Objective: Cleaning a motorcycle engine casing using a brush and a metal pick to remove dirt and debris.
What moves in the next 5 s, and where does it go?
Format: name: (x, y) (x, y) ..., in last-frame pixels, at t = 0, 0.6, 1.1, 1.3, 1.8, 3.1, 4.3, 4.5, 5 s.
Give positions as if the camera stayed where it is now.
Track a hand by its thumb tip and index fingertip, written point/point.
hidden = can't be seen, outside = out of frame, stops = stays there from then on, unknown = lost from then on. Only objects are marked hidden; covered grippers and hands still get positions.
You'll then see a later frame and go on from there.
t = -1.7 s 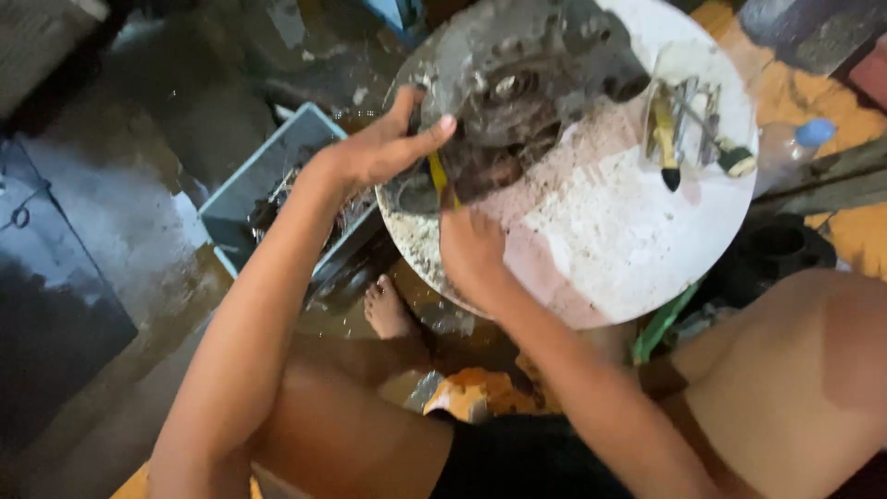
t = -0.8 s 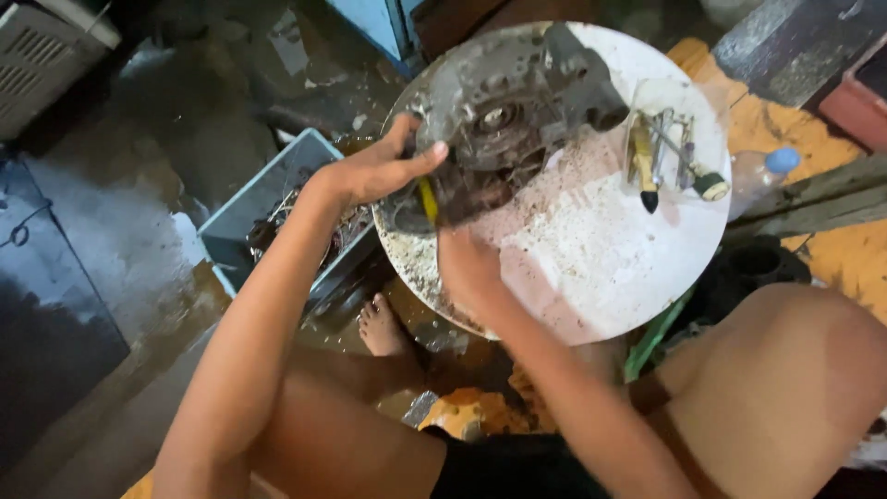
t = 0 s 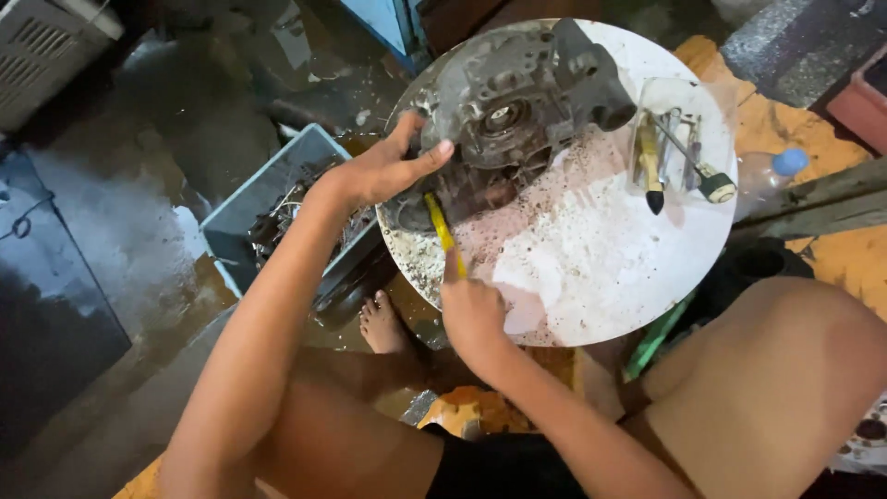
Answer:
yellow wire brush: (445, 236) (435, 218) (435, 220) (433, 235) (439, 227) (460, 247) (465, 215) (454, 243) (464, 215)
left hand: (463, 143)/(435, 129) (462, 145)/(434, 130) (459, 143)/(431, 124) (459, 141)/(433, 127) (461, 145)/(434, 129) (460, 142)/(429, 122) (484, 155)/(440, 131) stops
right hand: (455, 287)/(458, 274) (450, 275)/(449, 273) (437, 271)/(445, 281) (437, 286)/(441, 283) (459, 276)/(459, 278) (477, 272)/(478, 288) (480, 267)/(483, 279) (477, 294)/(480, 304) (476, 252)/(475, 261)

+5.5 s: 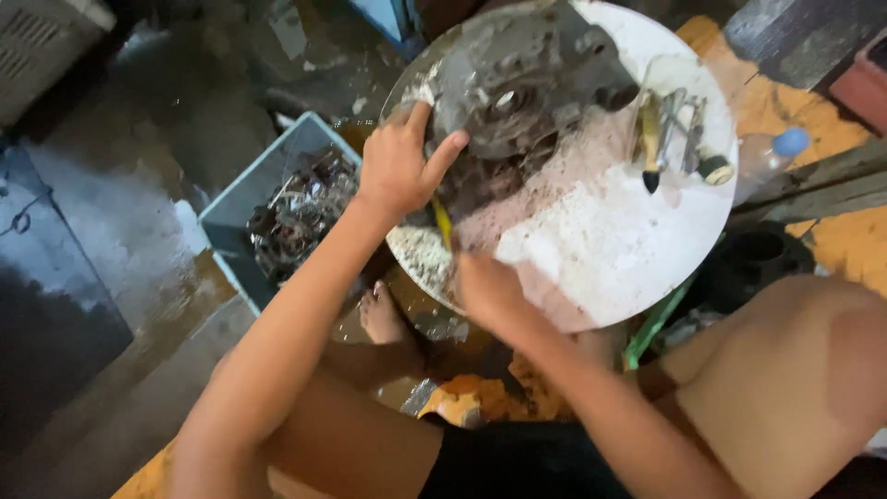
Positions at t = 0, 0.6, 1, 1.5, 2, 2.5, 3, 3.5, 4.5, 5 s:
grey metal engine casing: (507, 108) (507, 114) (508, 111) (503, 116) (491, 109) (495, 112) (494, 111) (493, 108) (497, 120) (492, 119)
yellow wire brush: (445, 226) (450, 195) (448, 208) (446, 228) (427, 197) (422, 217) (430, 236) (441, 201) (472, 210) (469, 198)
left hand: (467, 141)/(430, 121) (464, 148)/(427, 128) (456, 156)/(421, 144) (396, 161)/(393, 167) (371, 152)/(379, 177) (370, 154)/(376, 177) (372, 154)/(375, 176) (369, 155)/(376, 178) (389, 161)/(387, 169) (385, 166)/(382, 176)
right hand: (463, 282)/(465, 284) (470, 250)/(471, 262) (463, 264)/(464, 271) (461, 255)/(445, 254) (440, 230)/(436, 245) (431, 243)/(421, 250) (422, 213)/(417, 207) (435, 183)/(426, 194) (475, 188)/(482, 213) (469, 177)/(470, 186)

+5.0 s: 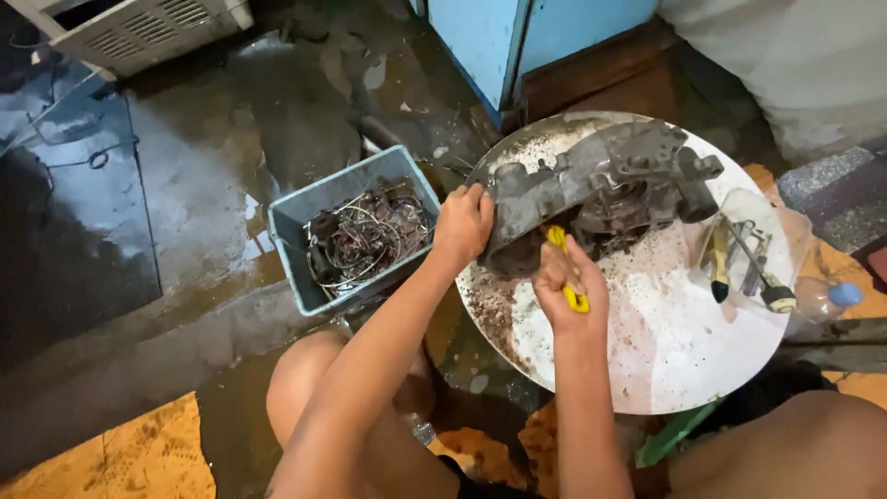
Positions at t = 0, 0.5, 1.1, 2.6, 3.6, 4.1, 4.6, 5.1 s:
yellow wire brush: (561, 252) (543, 234) (545, 240) (542, 235) (544, 232) (529, 238) (549, 228) (558, 229)
right hand: (566, 234)/(566, 243) (551, 225)/(557, 243) (554, 222)/(549, 232) (530, 278)/(539, 241) (529, 279)/(537, 242) (524, 274)/(530, 244) (541, 268)/(547, 233) (551, 276)/(558, 238)

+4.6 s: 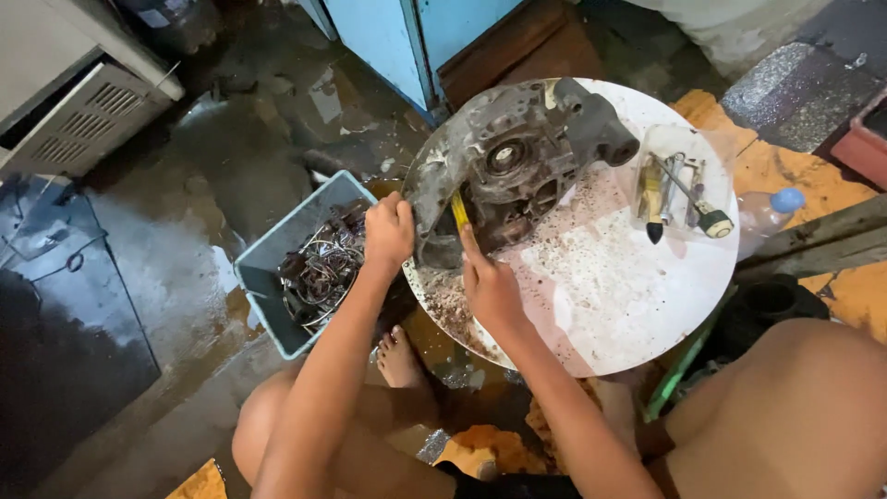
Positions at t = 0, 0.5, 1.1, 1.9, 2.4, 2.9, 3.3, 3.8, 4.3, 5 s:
yellow wire brush: (462, 222) (470, 220) (468, 228) (457, 227) (461, 229) (454, 226) (465, 223) (470, 254) (533, 231) (549, 238)
right hand: (466, 262)/(460, 227) (478, 266)/(473, 228) (471, 279)/(467, 241) (456, 269)/(449, 233) (458, 276)/(448, 241) (456, 268)/(451, 233) (477, 269)/(471, 234) (470, 285)/(481, 289) (556, 286)/(545, 252) (574, 292)/(560, 270)

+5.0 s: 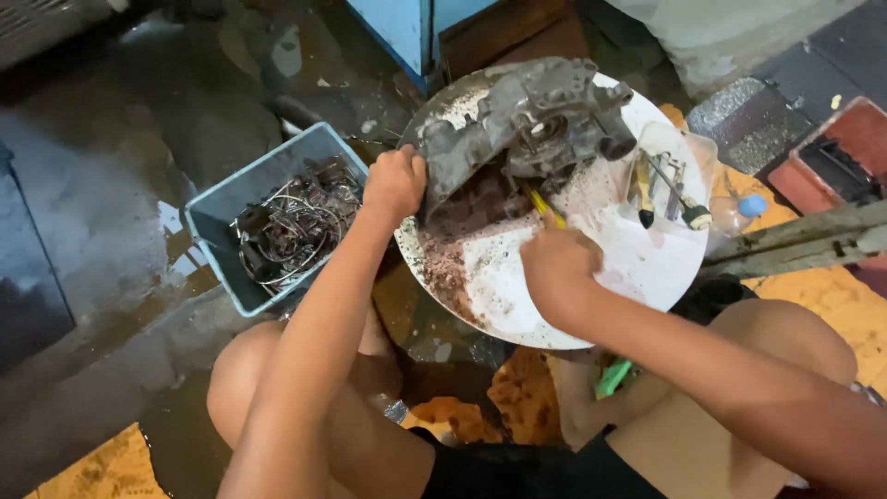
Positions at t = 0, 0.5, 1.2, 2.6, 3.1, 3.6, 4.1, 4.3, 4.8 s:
yellow wire brush: (550, 216) (546, 235) (543, 227) (546, 241) (539, 231) (537, 218) (544, 221) (555, 236) (576, 241)
right hand: (568, 270)/(555, 248) (535, 251)/(532, 242) (547, 223)/(535, 231) (555, 246)/(551, 256) (545, 231)/(539, 244) (549, 224)/(545, 245) (554, 230)/(547, 237) (562, 242)/(554, 250) (588, 250)/(583, 262)

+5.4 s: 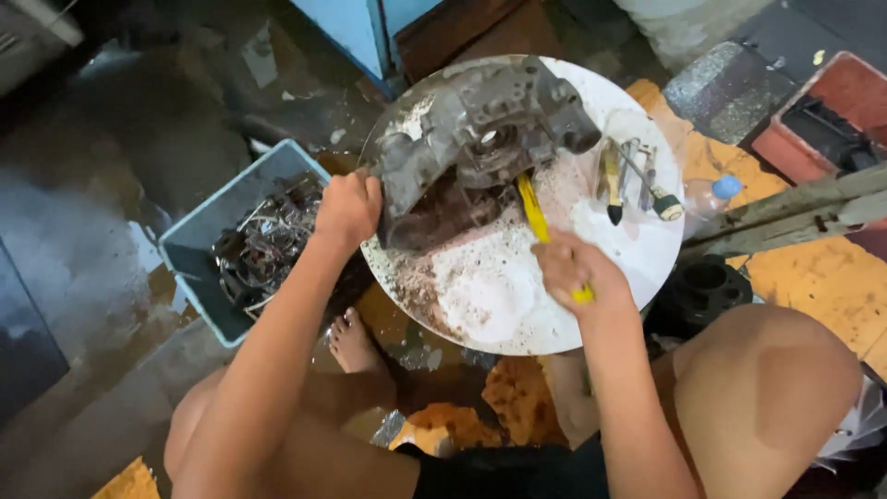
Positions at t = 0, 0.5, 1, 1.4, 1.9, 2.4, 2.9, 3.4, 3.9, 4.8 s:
grey metal engine casing: (478, 147) (478, 143) (481, 130) (479, 146) (473, 149) (468, 147) (477, 136) (474, 142) (476, 138) (492, 127)
yellow wire brush: (539, 225) (538, 238) (541, 215) (542, 219) (540, 224) (534, 231) (539, 222) (533, 223) (533, 207) (542, 219)
left hand: (373, 182)/(368, 197) (372, 172)/(370, 185) (368, 174)/(368, 188) (369, 171)/(362, 185) (368, 177)/(363, 190) (366, 178)/(361, 190) (367, 172)/(367, 185) (370, 173)/(367, 186) (376, 164)/(369, 164) (487, 143)/(430, 78)
right hand: (546, 215)/(569, 243) (547, 234)/(564, 262) (543, 213)/(564, 242) (543, 207)/(560, 232) (546, 222)/(544, 225) (535, 231)/(534, 229) (541, 221)/(538, 220) (539, 219)/(535, 220) (537, 209)/(534, 207) (547, 217)/(539, 217)

